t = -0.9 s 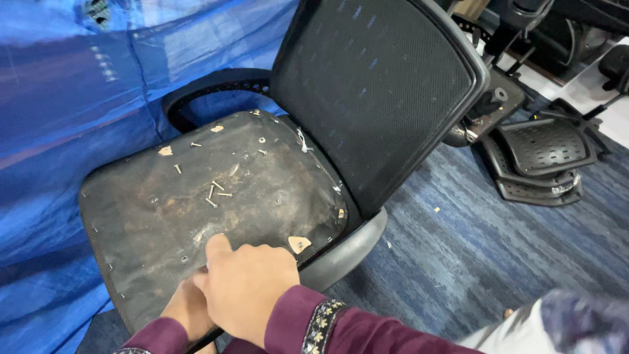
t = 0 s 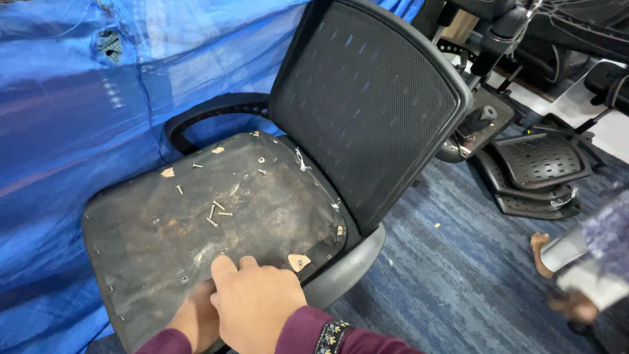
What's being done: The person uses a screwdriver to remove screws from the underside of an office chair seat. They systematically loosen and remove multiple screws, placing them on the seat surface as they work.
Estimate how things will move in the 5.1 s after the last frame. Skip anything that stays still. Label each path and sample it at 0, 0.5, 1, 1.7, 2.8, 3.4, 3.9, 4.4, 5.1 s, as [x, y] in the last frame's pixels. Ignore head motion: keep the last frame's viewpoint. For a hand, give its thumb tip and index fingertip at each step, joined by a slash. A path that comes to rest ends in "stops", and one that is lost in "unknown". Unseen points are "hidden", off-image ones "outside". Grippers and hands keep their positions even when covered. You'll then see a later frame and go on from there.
teal and grey screwdriver: hidden hidden hidden hidden hidden hidden [250, 274] [270, 259] [280, 248]
silver screw: hidden hidden hidden hidden hidden hidden [240, 287] [245, 279] [211, 253]
left hand: [229, 301]/[235, 294] [225, 306]/[229, 301] [230, 302]/[231, 291] [236, 301]/[234, 296] [242, 313]/[244, 298] [248, 310]/[236, 280] [231, 323]/[231, 296] [245, 292]/[226, 286] [211, 244]/[209, 249]
right hand: [218, 302]/[232, 282] [212, 304]/[224, 282] [220, 303]/[223, 278] [224, 288]/[240, 272] [231, 311]/[229, 280] [239, 298]/[236, 276] [261, 288]/[252, 271] [277, 272]/[277, 255] [290, 255]/[292, 242]

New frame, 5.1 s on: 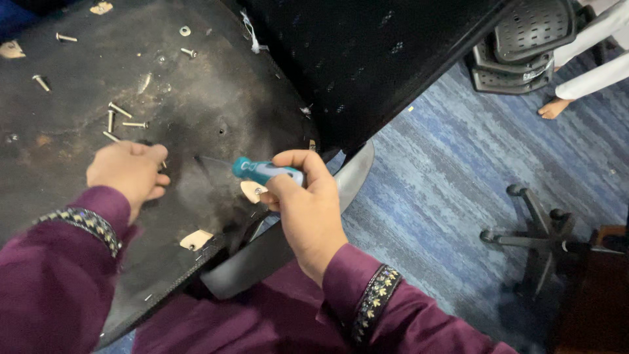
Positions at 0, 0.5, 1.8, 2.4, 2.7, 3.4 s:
teal and grey screwdriver: [259, 171] [291, 178] [247, 191] hidden hidden [283, 187]
silver screw: [163, 165] [176, 141] stops
dark grey plastic chair armrest: [275, 246] [275, 246] [275, 246] [275, 246] [323, 242] [323, 229]
left hand: [162, 151]/[159, 157] [220, 204]/[218, 187] [261, 198]/[256, 179] [269, 218]/[247, 186] [272, 264]/[247, 247] [284, 258]/[262, 241]
right hand: [273, 182]/[275, 164] [304, 185]/[303, 168] [248, 199]/[255, 184] [269, 198]/[264, 185] [282, 200]/[268, 187] [291, 194]/[275, 182]

